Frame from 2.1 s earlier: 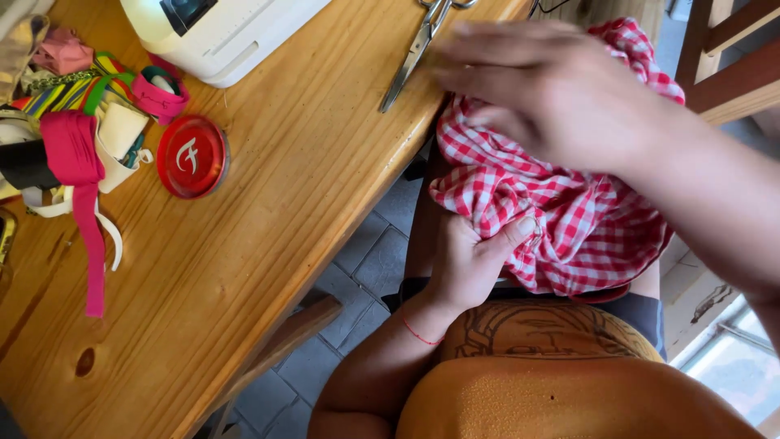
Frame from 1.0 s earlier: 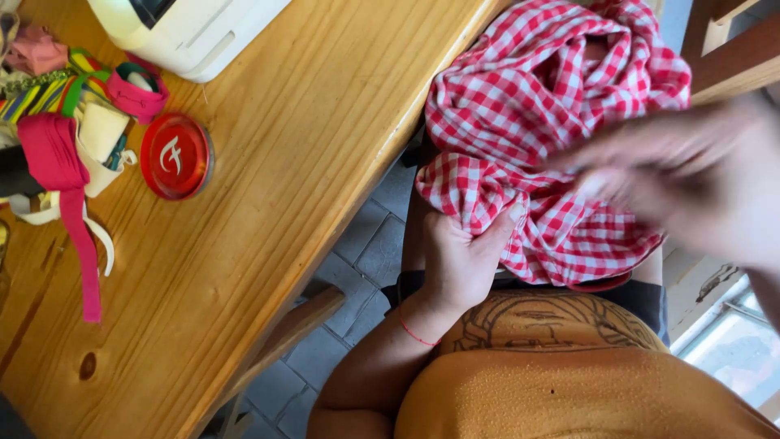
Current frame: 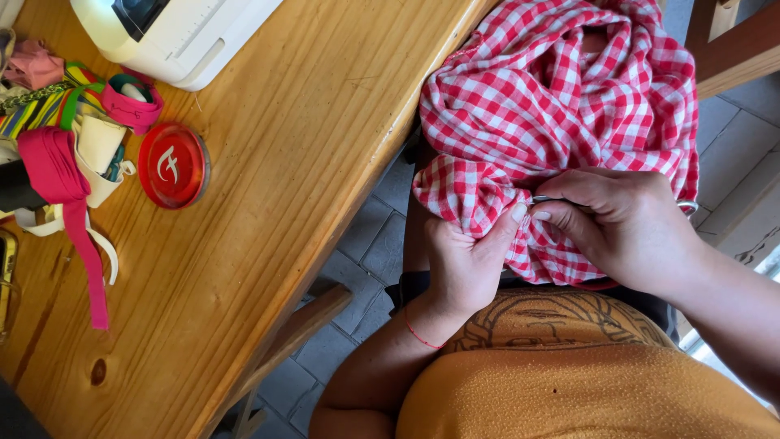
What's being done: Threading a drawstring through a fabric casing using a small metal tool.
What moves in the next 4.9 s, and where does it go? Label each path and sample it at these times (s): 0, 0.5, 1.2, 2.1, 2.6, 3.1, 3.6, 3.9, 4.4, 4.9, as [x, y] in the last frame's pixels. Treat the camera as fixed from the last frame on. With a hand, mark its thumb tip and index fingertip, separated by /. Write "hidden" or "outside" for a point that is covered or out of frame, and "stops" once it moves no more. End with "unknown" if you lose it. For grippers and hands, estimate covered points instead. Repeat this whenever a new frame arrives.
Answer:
right hand: [536, 219]/[534, 201] [540, 215]/[538, 195] [539, 216]/[544, 193] [540, 210]/[544, 195] [542, 211]/[549, 193] [554, 209]/[557, 195] [553, 217]/[555, 198] [546, 217]/[549, 202] stops

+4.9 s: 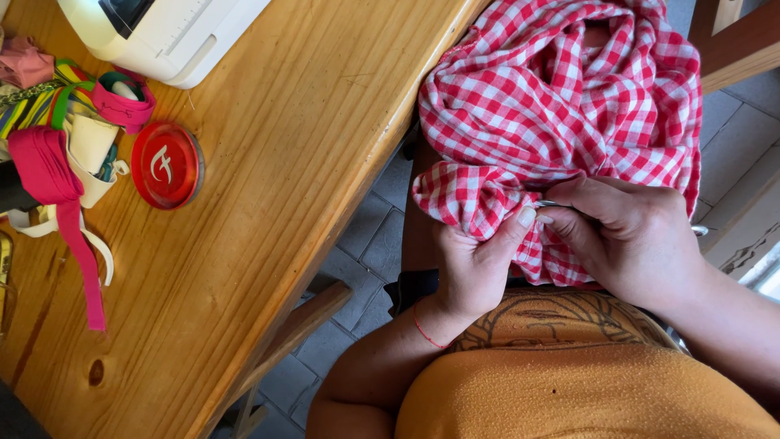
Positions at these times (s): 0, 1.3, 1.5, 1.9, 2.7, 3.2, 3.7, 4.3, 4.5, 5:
left hand: [526, 209]/[528, 202] [527, 210]/[528, 203] [529, 211]/[528, 213] [534, 212]/[524, 209] [534, 212]/[505, 240] [532, 211]/[504, 241] [529, 213]/[529, 200] [532, 213]/[532, 202] [531, 212]/[530, 201] [527, 211]/[526, 211]
right hand: [544, 219]/[550, 201] [545, 221]/[551, 201] [547, 224]/[552, 204] [546, 230]/[557, 205] [541, 232]/[553, 209] [546, 229]/[548, 214] [559, 231]/[560, 206] [549, 229]/[552, 208] stops

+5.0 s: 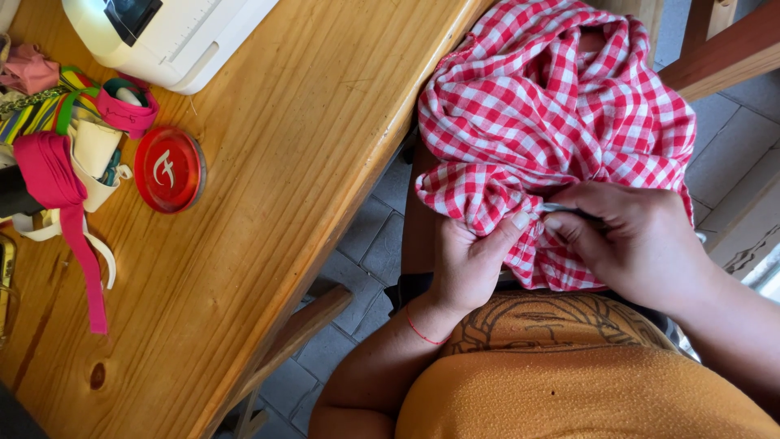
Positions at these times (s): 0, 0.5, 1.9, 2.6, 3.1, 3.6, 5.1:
metal scissors: [587, 216] [602, 202] [610, 201] [581, 197] [593, 218] stops
left hand: [524, 212]/[524, 212] [529, 223]/[526, 226] [538, 224]/[534, 202] [540, 221]/[537, 190] [528, 216]/[532, 186] [530, 219]/[539, 192] [537, 220]/[525, 190]
right hand: [547, 226]/[548, 213] [558, 227]/[546, 213] [560, 218]/[566, 215] [554, 225]/[559, 183] [573, 231]/[568, 214] [551, 239]/[552, 222] [548, 227]/[561, 217]

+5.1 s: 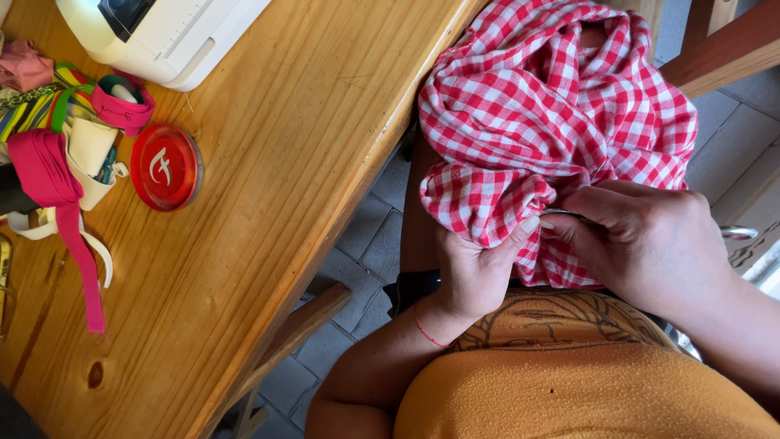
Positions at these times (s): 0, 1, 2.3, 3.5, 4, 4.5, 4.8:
metal scissors: [590, 216] [588, 216] [586, 215] [585, 216] [586, 216] [587, 215] [605, 202]
right hand: [548, 223]/[561, 213] [542, 227]/[559, 212] [542, 230]/[560, 211] [542, 229]/[560, 213] [543, 224]/[567, 214] [543, 230]/[557, 213] [555, 228]/[560, 196]

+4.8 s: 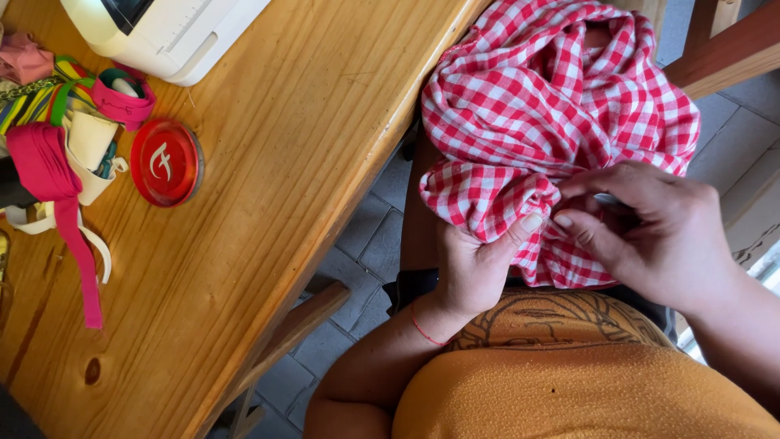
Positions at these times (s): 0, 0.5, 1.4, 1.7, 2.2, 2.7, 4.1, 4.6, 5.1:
metal scissors: [609, 202] [630, 254] [634, 240] [651, 218] [623, 227] [613, 217] [611, 208] [606, 201] [593, 202]
left hand: [537, 214]/[535, 182] [542, 217]/[537, 186] [540, 216]/[537, 189] [539, 211]/[534, 183] [533, 215]/[527, 185] [547, 222]/[545, 196] [562, 243]/[555, 188] [548, 231]/[550, 188] [546, 227]/[543, 194]
right hand: [559, 228]/[563, 195] [570, 226]/[569, 217] [581, 220]/[576, 224] [583, 204]/[577, 187] [559, 221]/[560, 206] [566, 225]/[565, 209] [573, 215]/[575, 203] [571, 214]/[573, 199] [556, 216]/[572, 193]

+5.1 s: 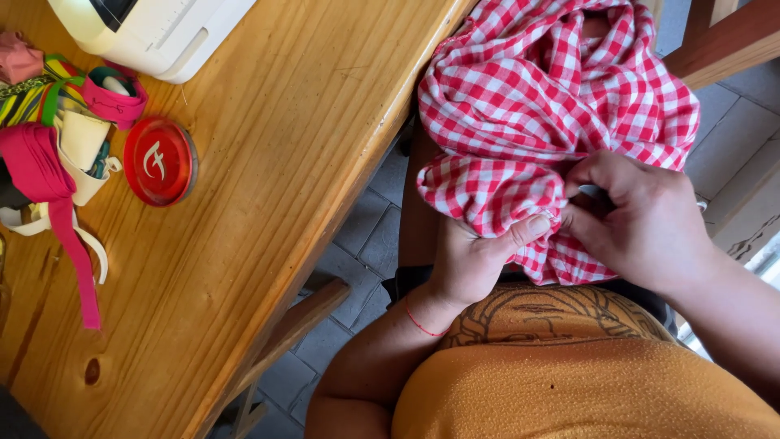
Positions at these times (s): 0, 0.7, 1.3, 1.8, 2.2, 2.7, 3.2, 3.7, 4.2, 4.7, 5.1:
metal scissors: [592, 195] [593, 207] [588, 208] stops
left hand: [546, 222]/[542, 188] [533, 207]/[533, 186] stops
right hand: [555, 209]/[572, 186] [576, 216]/[568, 199] [556, 225]/[562, 201] [558, 218]/[565, 200] [552, 223]/[563, 204] [551, 225]/[562, 205] [551, 224]/[562, 202] [549, 230]/[562, 209] [548, 232]/[559, 214] [546, 226]/[566, 204] [543, 224]/[564, 203]

